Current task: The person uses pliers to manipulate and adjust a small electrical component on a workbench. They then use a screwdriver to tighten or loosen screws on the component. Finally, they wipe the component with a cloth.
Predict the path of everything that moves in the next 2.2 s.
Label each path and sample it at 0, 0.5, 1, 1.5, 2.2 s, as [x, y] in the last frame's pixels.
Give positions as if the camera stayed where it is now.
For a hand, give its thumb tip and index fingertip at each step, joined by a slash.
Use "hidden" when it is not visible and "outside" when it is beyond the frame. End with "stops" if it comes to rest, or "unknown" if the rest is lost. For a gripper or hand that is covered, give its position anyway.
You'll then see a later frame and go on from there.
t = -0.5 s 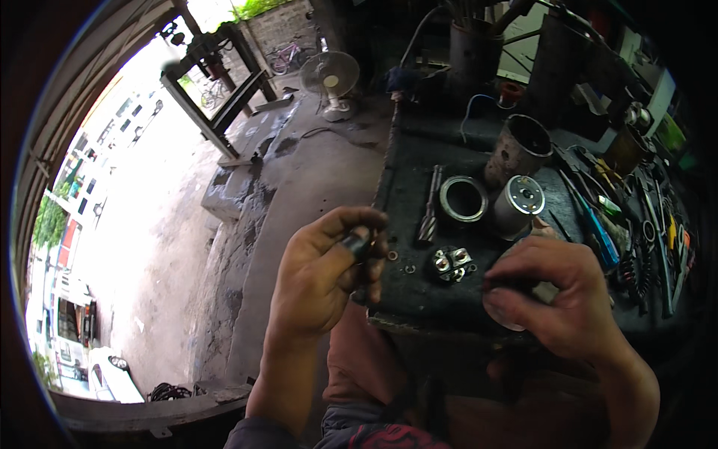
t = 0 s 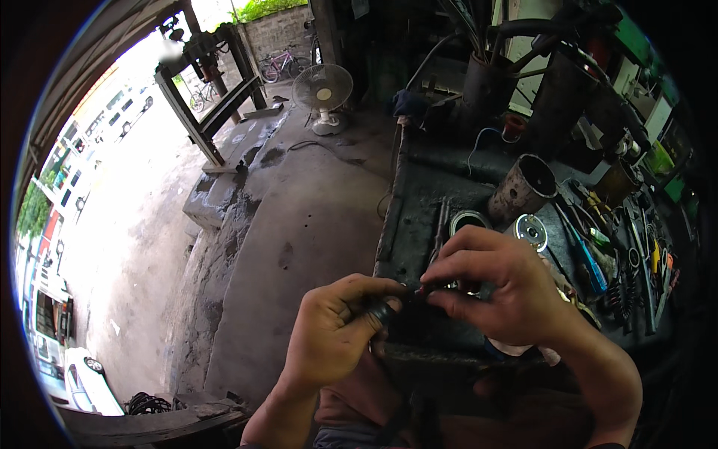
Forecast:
small dark cylindrical metal component: [383, 312] [408, 305] [356, 302] [363, 322] [524, 325]
left hand: [391, 305]/[398, 292] [400, 313]/[404, 289] [361, 293]/[369, 278] [374, 312]/[374, 295] [520, 321]/[534, 309]
right hand: [441, 302]/[429, 282] [443, 299]/[421, 276] [423, 274]/[413, 269] [437, 277]/[412, 266] [583, 296]/[580, 289]

